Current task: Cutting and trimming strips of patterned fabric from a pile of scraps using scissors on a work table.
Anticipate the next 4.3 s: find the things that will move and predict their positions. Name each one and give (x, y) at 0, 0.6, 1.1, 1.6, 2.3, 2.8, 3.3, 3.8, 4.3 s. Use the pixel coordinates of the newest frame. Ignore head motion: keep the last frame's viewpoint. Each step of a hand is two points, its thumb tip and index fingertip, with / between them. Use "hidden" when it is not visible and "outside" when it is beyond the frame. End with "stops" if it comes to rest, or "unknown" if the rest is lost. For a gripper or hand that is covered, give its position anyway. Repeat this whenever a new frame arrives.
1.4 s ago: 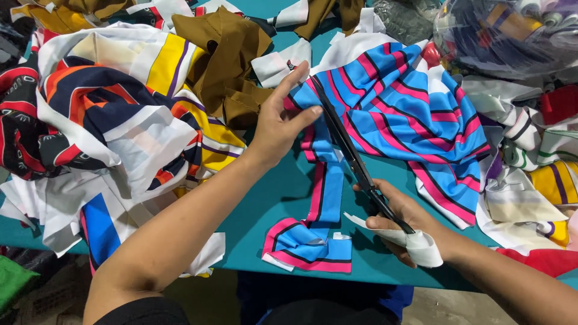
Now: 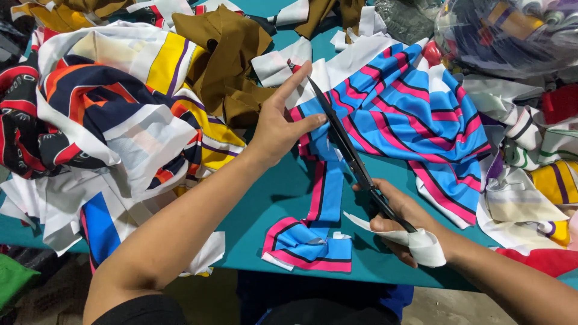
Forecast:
left hand: (324, 115)/(309, 67) (323, 113)/(309, 69) (325, 117)/(308, 65) (316, 102)/(308, 83) (301, 92)/(310, 85) (307, 95)/(315, 99) (305, 91)/(313, 99) (307, 93)/(312, 103) (306, 96)/(315, 101)

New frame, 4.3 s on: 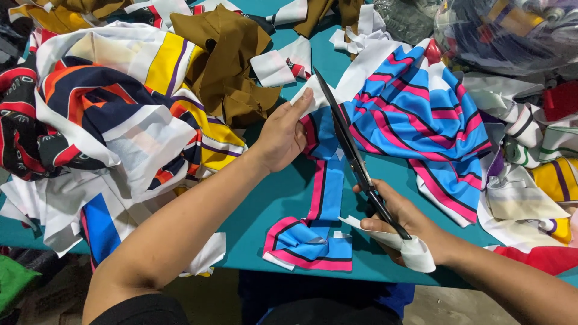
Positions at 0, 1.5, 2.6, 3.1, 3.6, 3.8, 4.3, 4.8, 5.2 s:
black scissors with cloth-wrapped handle: (359, 170) (372, 149) (405, 129) stops
long blue and pink fabric strip: (327, 191) (327, 193) (328, 198) (326, 201) (322, 218) (323, 215) (324, 204) stops
large blue and pink striped fabric: (415, 116) (422, 115) (436, 115) stops
left hand: (307, 95)/(316, 100) (342, 145)/(351, 150) (354, 157)/(366, 156) (352, 149)/(359, 139) (402, 240)/(433, 181) (404, 231)/(437, 183) (341, 186)/(359, 160) (344, 161)/(355, 156) (378, 202)/(380, 130)
right hand: (363, 223)/(350, 192) (376, 211)/(374, 156) unknown

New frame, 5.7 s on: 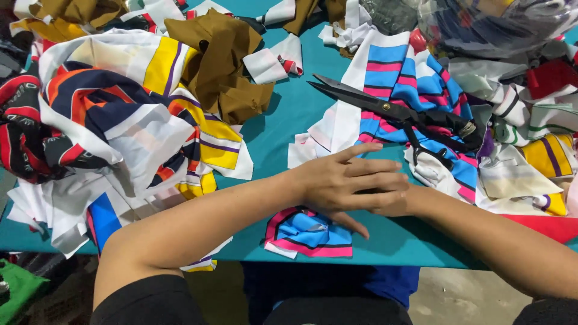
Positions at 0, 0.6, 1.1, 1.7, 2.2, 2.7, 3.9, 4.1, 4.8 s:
long blue and pink fabric strip: (312, 221) (312, 220) (332, 188) (426, 96) (431, 100) (394, 128) (355, 108) (356, 118) (384, 121)
left hand: (371, 240)/(402, 195) (389, 198)/(394, 163) (347, 161)/(348, 152) (357, 165)/(364, 133) (324, 79)/(347, 65) (399, 156)/(419, 84) (300, 67)/(312, 51) (309, 116)/(339, 74) (365, 116)/(371, 89)
right hand: (349, 185)/(338, 176) (362, 154)/(370, 136) (363, 181)/(360, 132) (467, 73)/(468, 62) (433, 87)/(419, 72) (387, 135)/(376, 153) (382, 152)/(372, 150) (389, 141)/(365, 119) (403, 144)/(384, 130)

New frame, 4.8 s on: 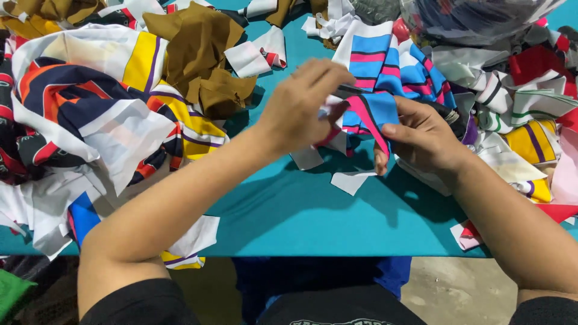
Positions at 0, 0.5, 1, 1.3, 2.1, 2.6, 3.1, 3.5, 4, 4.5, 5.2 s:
long blue and pink fabric strip: (366, 110) (363, 116) (366, 129) (352, 103) (302, 137) (329, 142) (333, 131) (335, 129) (323, 124) (337, 131) (336, 118)
left hand: (348, 106)/(351, 78) (361, 118)/(375, 102) (367, 134)/(374, 115) (328, 83)/(328, 66) (241, 122)/(250, 100) (315, 135)/(318, 124) (312, 121)/(317, 112) (331, 158)/(352, 145) (321, 144)/(331, 132) (317, 143)/(324, 130) (299, 105)/(302, 104)
right hand: (385, 132)/(366, 119) (359, 141)/(355, 124) (347, 154)/(350, 165) (369, 135)/(364, 134) (352, 142)/(343, 138) (353, 141)/(348, 127) (397, 126)/(413, 85) (340, 163)/(360, 52) (307, 186)/(316, 87) (406, 101)/(380, 103) (359, 127)/(359, 127)

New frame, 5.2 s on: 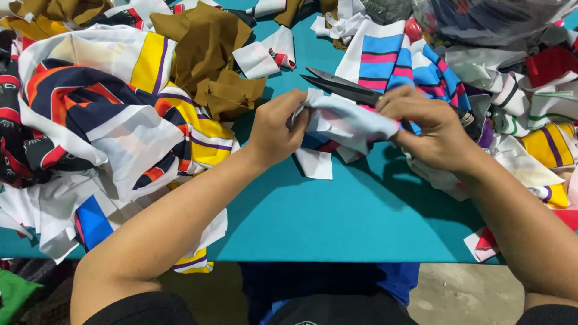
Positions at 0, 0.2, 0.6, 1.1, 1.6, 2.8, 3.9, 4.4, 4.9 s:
long blue and pink fabric strip: (348, 122) (357, 106) (385, 97) (392, 101) (393, 122) (393, 165) (410, 138) (343, 69) (338, 140)
left hand: (310, 108)/(313, 107) (311, 112)/(312, 107) (313, 111)/(308, 109) (294, 89)/(289, 84) (321, 142)/(331, 87) (405, 180)/(434, 114) (417, 120)/(461, 104) (250, 4)/outside (256, 146)/(263, 97)
right hand: (373, 131)/(373, 131) (404, 110)/(385, 101) (446, 80)/(431, 80) (441, 100)/(426, 89) (437, 121)/(406, 100) (383, 167)/(374, 158) (384, 151)/(380, 159) (433, 134)/(416, 133) (381, 139)/(370, 136)

